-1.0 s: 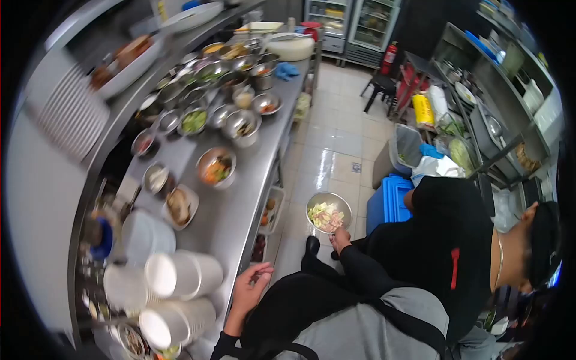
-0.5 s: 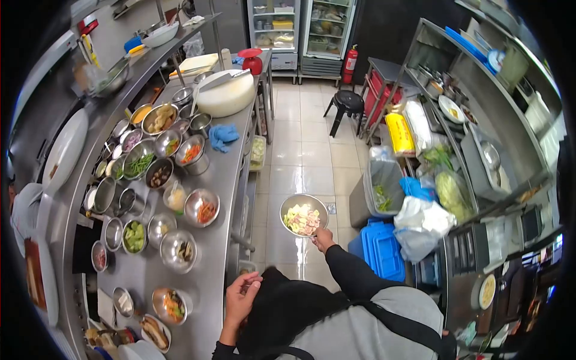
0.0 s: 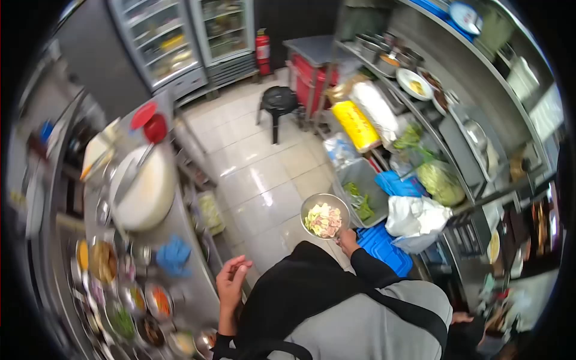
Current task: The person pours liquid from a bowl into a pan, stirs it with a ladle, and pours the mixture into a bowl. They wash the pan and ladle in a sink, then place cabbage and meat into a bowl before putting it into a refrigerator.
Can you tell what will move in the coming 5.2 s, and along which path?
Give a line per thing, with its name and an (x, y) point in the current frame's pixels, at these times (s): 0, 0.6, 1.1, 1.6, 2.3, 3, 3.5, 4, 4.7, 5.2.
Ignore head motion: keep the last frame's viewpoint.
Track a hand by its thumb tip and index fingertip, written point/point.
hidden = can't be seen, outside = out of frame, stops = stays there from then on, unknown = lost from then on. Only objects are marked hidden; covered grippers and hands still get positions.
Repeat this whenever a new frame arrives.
steel bowl of cabbage and meat: (325, 216) (271, 110) (261, 73) (259, 51) (269, 29) (281, 26) (276, 26) (271, 27) (242, 41) (239, 42)
glass refrigerator door: (223, 27) (223, 27) (223, 27) (223, 27) (223, 27) (221, 2) (204, 12) (222, 13) stops
left hand: (244, 267)/(243, 257) (221, 176)/(222, 178) (215, 79)/(216, 81) (225, 34)/(226, 35) outside outside (261, 24)/(251, 25) (255, 32)/(254, 35) (243, 41)/(240, 44) (240, 43)/(237, 46)
right hand: (339, 229)/(339, 228) (283, 116)/(284, 117) (269, 78)/(270, 78) (265, 54)/(265, 54) (273, 31)/(273, 32) (290, 25)/(289, 26) (285, 24)/(285, 25) (280, 25)/(280, 25) (240, 30)/(240, 29) (233, 33)/(232, 33)

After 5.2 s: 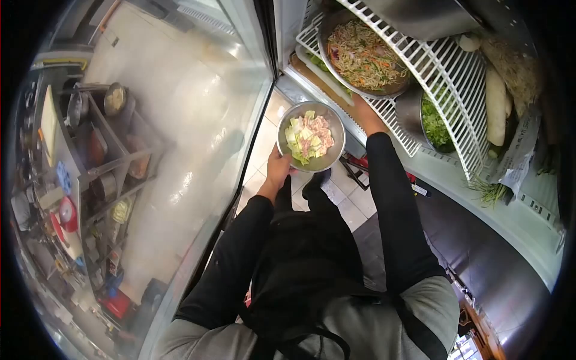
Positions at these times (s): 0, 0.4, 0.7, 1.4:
steel bowl of cabbage and meat: (311, 136) (312, 124) stops
handful of green vegetable pieces: hidden (316, 125) (295, 132) (295, 138)
left hand: (291, 154)/(288, 141) (295, 141)/(289, 129) (291, 144)/(287, 131) (289, 145)/(287, 130)
right hand: (353, 92)/(357, 85) (327, 132)/(327, 122) (338, 84)/(351, 79) (334, 77)/(344, 67)

